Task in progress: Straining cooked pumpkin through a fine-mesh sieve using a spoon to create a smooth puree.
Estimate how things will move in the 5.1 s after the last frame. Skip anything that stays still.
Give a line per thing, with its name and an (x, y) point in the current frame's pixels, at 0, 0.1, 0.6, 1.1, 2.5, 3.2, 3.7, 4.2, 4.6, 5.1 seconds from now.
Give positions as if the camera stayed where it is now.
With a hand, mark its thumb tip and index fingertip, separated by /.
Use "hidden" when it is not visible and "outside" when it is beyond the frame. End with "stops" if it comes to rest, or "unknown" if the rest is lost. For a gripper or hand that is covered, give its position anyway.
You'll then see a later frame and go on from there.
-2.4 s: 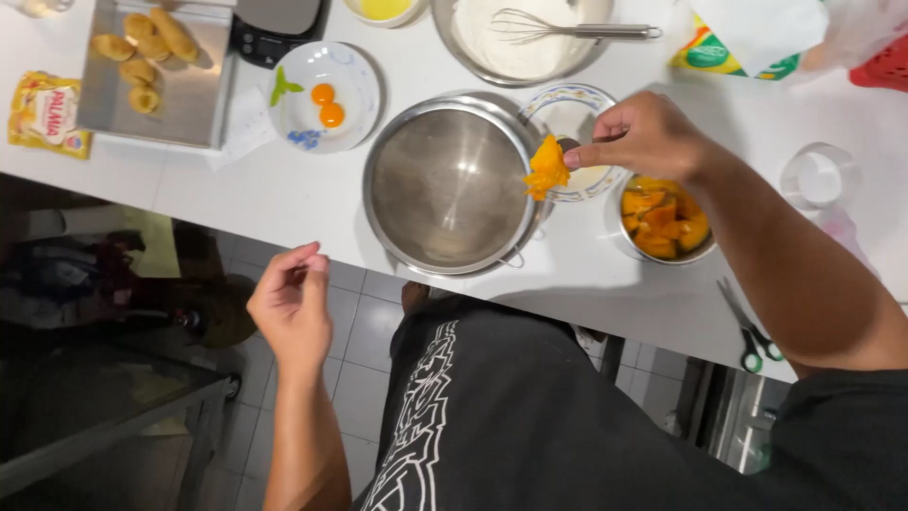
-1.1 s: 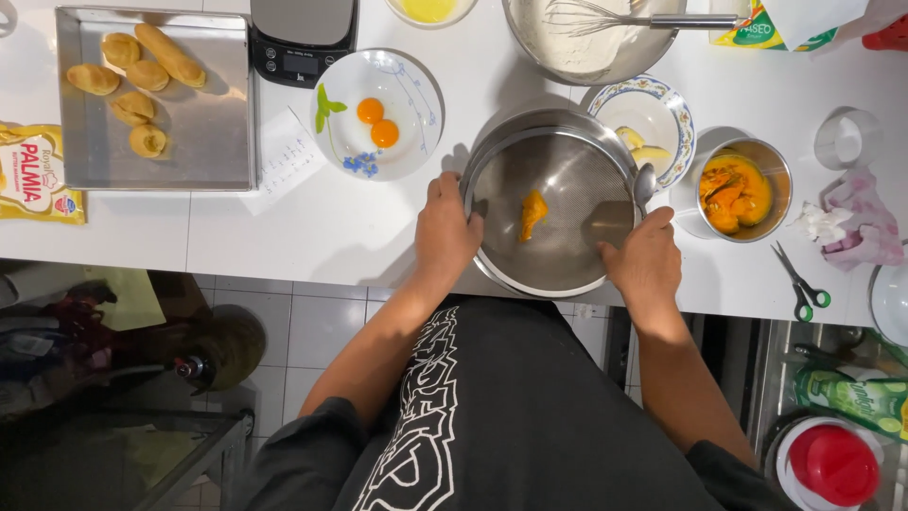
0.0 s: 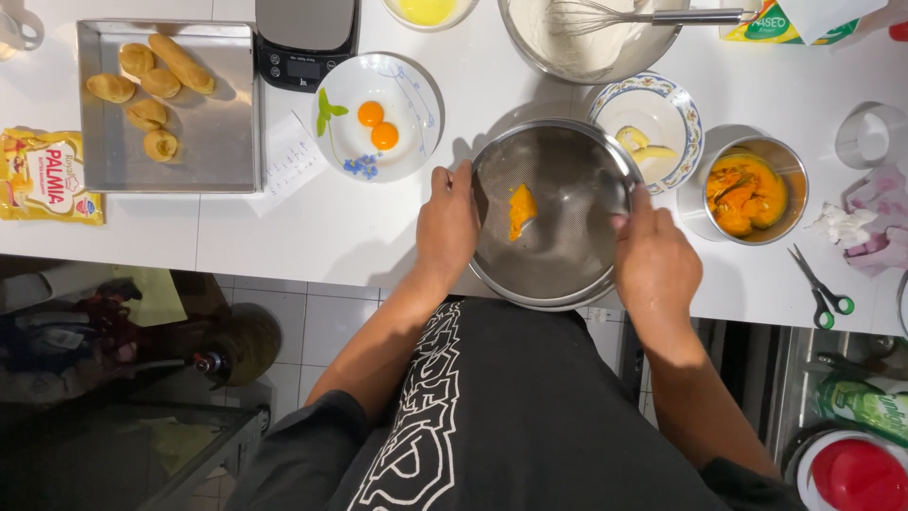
round metal mesh sieve: (550, 212) (550, 212) (533, 210) (529, 209) (523, 204) stops
metal spoon: (619, 196) (558, 215) (517, 204) (512, 200) (503, 189) (502, 193) (502, 198) (491, 195) (536, 173) (501, 189)
empty steel mixing bowl: (556, 214) (559, 215) (534, 207) stops
scoop of cooked pumpkin: (521, 212) (521, 212) (500, 208) stops
left hand: (463, 195)/(464, 166) (466, 194)/(466, 164) (447, 190)/(444, 158) (444, 189)/(444, 159) (441, 176)/(440, 171) stops
right hand: (619, 218)/(643, 189) (575, 231)/(572, 196) (550, 230)/(522, 207) (540, 221)/(515, 210) (529, 212)/(508, 201) (528, 215)/(503, 202) (532, 210)/(527, 200) (514, 204)/(524, 210) (555, 187)/(564, 192) (529, 209)/(507, 196)

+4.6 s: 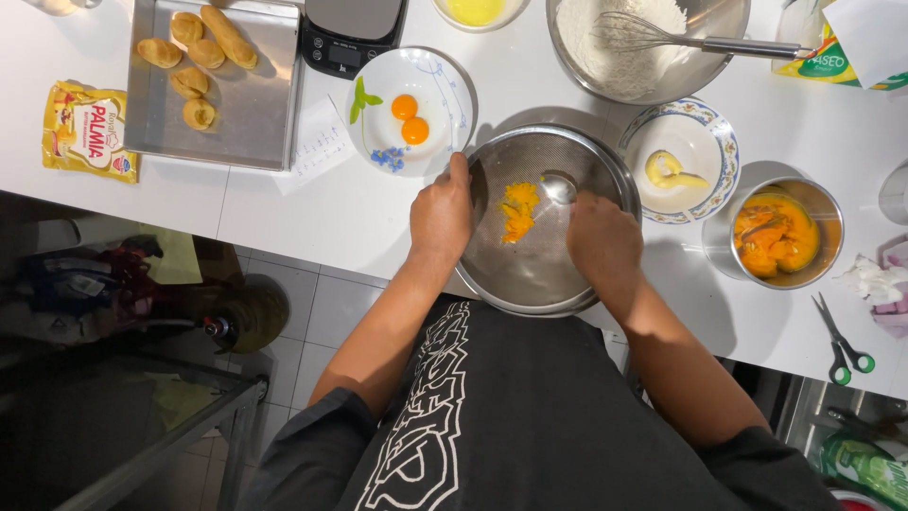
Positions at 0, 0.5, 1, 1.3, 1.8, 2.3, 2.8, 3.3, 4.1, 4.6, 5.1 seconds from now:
metal spoon: (560, 189) (523, 200) (537, 192) (530, 201) (544, 198) (549, 192) (551, 191) (551, 209) (546, 212) (528, 220) (526, 223)
scoop of cooked pumpkin: (518, 212) (513, 216) (517, 214) (518, 220) (524, 222) (525, 225) (529, 230) (527, 229) (527, 231) (524, 239) (520, 240)
right hand: (577, 205)/(586, 211) (548, 224)/(528, 208) (555, 215)/(557, 218) (555, 224)/(557, 230) (557, 227)/(551, 202) (574, 210)/(575, 209) (574, 208)/(581, 214) (577, 223)/(581, 230) (569, 223)/(578, 238) (542, 229)/(554, 239) (546, 239)/(547, 240)

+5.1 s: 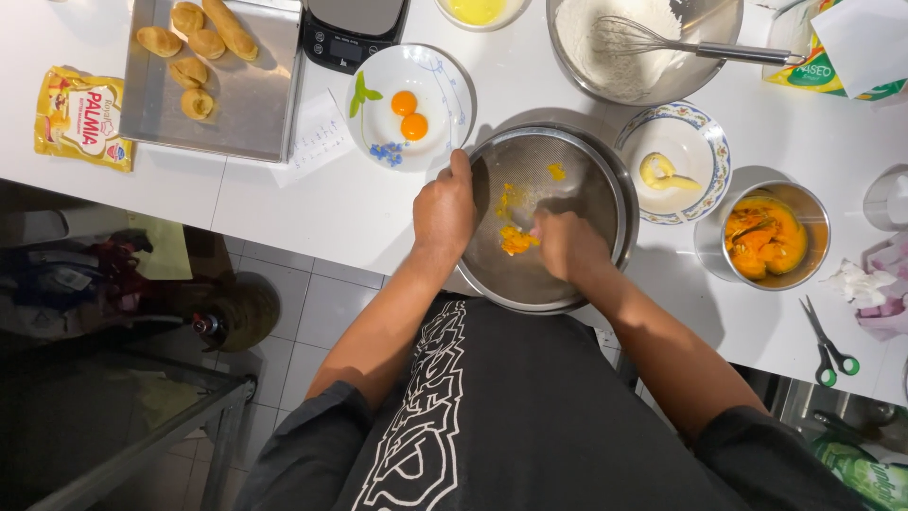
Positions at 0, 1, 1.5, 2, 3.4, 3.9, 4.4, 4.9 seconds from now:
round metal mesh sieve: (541, 219) (542, 218) (566, 177) (706, 157) (390, 245) (428, 248) (491, 229) (538, 204)
metal spoon: (522, 220) (520, 216) (694, 212) (890, 248) (668, 224) (671, 261) (718, 274) (762, 260)
scoop of cooked pumpkin: (516, 237) (515, 236) (544, 208) (637, 179) (483, 244) (500, 240) (539, 239) (516, 220)
left hand: (461, 178)/(460, 178) (462, 178)/(458, 179) (474, 118)/(461, 111) (504, 70)/(481, 82) (516, 103)/(515, 106) (519, 97)/(511, 102) (532, 89)/(517, 96) (453, 151)/(444, 146)
right hand: (542, 236)/(543, 237) (546, 238)/(547, 237) (674, 230)/(689, 232) outside/(899, 215) (680, 262)/(662, 254) (681, 300)/(676, 314) (735, 316)/(725, 319) (763, 291)/(767, 293)

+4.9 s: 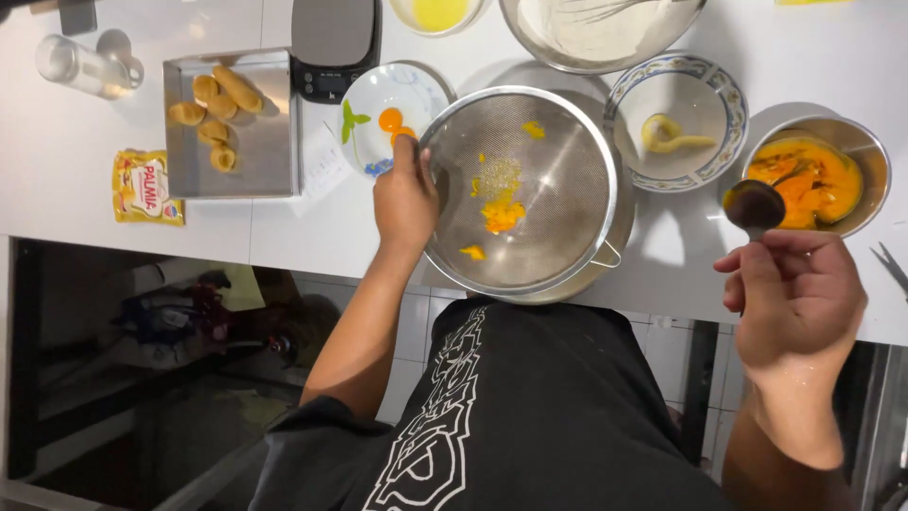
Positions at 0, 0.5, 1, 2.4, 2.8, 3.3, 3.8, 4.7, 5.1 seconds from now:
round metal mesh sieve: (519, 192) (520, 210) stops
metal spoon: (753, 212) (535, 221) (514, 212) (526, 223) (531, 217) (528, 203) (530, 210) (523, 226) (542, 205)
scoop of cooked pumpkin: (501, 212) (499, 232) (503, 234) (504, 239) (501, 239) (503, 233) (506, 221) (503, 236) (507, 232)
left hand: (425, 156)/(415, 154) (443, 162)/(440, 164) (452, 165)/(446, 169) stops
right hand: (759, 246)/(765, 247) (567, 236)/(555, 227) (543, 225)/(544, 233) (549, 237)/(562, 240) (552, 232)/(568, 244) (551, 221)/(556, 227) (552, 227)/(563, 240) (553, 230)/(552, 232) (575, 219)/(576, 223)

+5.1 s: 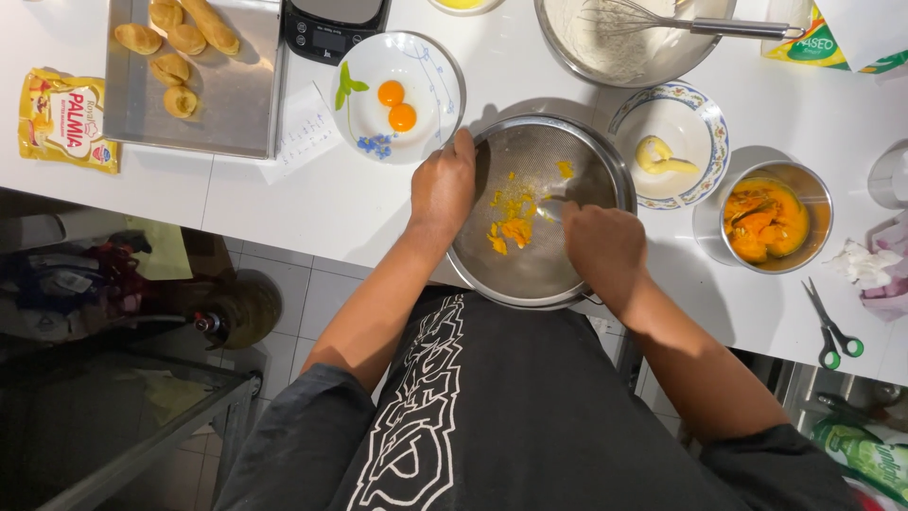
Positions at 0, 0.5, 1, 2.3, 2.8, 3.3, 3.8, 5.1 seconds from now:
metal spoon: (550, 206) (539, 209) (544, 200) (568, 232) (558, 196) (531, 188) (510, 226) (535, 178)
scoop of cooked pumpkin: (511, 229) (515, 224) (520, 222) (544, 231) (532, 231) (526, 228) (520, 232) (525, 218)
right hand: (581, 225)/(581, 228) (570, 229)/(572, 242) (566, 202)/(571, 216) (590, 238)/(588, 244) (585, 200)/(588, 214) (561, 205)/(559, 206) (541, 232)/(537, 236) (567, 199)/(564, 199)

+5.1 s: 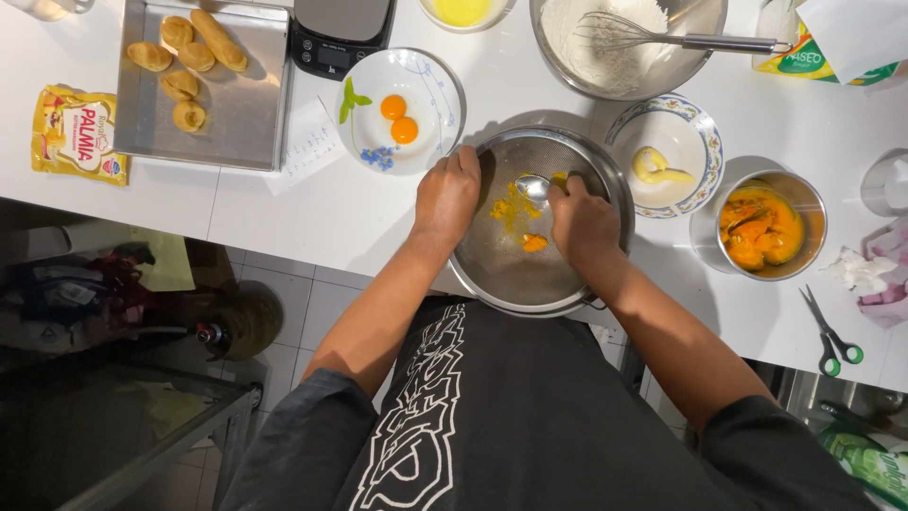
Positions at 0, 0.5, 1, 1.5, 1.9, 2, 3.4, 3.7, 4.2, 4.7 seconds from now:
metal spoon: (533, 187) (535, 188) (543, 186) (541, 186) (542, 175) (545, 173) (534, 191) (527, 212) (529, 211) (543, 183)
right hand: (565, 209)/(562, 208) (561, 210)/(558, 206) (571, 202)/(570, 204) (567, 201)/(568, 206) (569, 200)/(567, 205) (568, 197)/(566, 202) (553, 213)/(554, 212) (552, 228)/(548, 231) (551, 228)/(557, 235) (564, 211)/(563, 204)

